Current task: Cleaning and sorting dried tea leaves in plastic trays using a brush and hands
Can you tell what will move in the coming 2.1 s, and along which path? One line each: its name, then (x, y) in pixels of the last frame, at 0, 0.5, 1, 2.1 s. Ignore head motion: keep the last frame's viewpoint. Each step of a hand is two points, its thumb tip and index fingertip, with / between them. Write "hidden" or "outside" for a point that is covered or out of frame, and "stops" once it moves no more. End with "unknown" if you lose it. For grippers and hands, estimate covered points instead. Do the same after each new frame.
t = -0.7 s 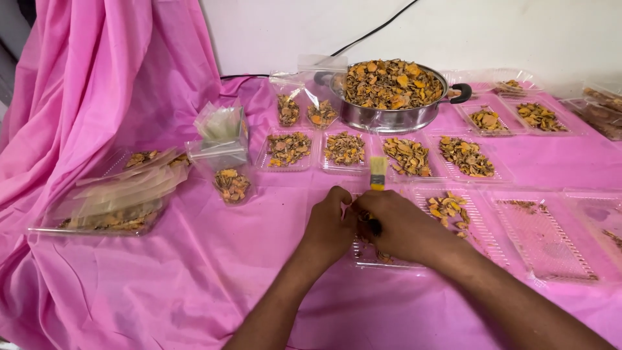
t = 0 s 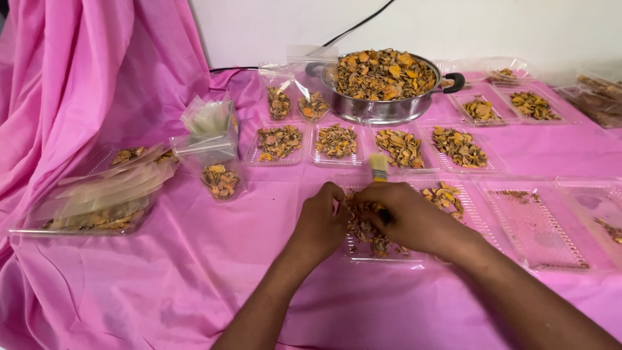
right hand: (365, 220)/(354, 211) (370, 218)/(357, 212) (364, 239)/(353, 241) (373, 228)/(360, 219)

